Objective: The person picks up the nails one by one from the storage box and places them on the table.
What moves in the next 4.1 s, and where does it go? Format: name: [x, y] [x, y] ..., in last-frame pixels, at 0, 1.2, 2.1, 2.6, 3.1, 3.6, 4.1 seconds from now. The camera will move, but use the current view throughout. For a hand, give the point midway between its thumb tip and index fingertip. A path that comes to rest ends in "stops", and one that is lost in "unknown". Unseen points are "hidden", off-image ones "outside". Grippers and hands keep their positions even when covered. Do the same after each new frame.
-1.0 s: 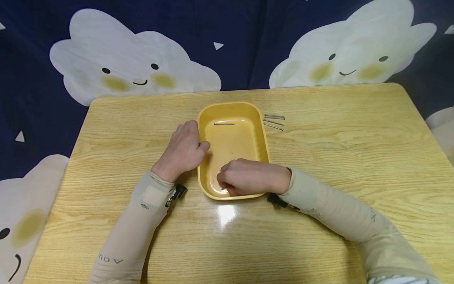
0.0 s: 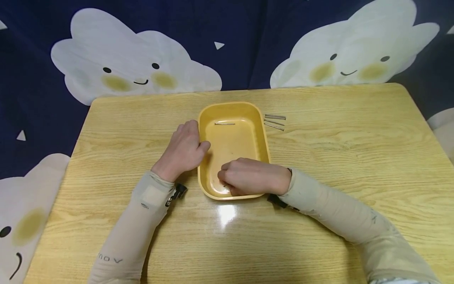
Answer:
thin metal nail: [226, 186] [229, 188] [229, 187] [228, 185] [229, 183] [229, 181] [231, 178]

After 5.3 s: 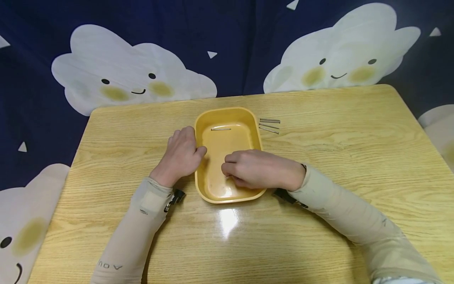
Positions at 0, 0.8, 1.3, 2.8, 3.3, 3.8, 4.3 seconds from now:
thin metal nail: [229, 176] [231, 173] [232, 169] [242, 154] [244, 150] [247, 145] [252, 139]
right hand: [235, 176] [235, 172] [237, 170] [246, 155] [249, 150] [253, 145] [257, 139]

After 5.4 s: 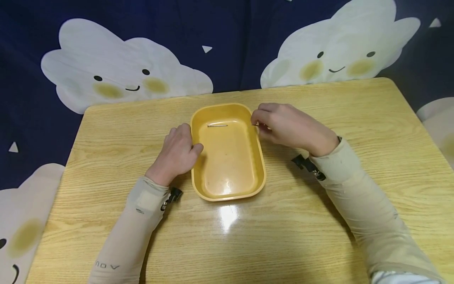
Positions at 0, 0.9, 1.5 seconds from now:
thin metal nail: [258, 125] [265, 120] [268, 118]
right hand: [259, 126] [266, 120] [268, 118]

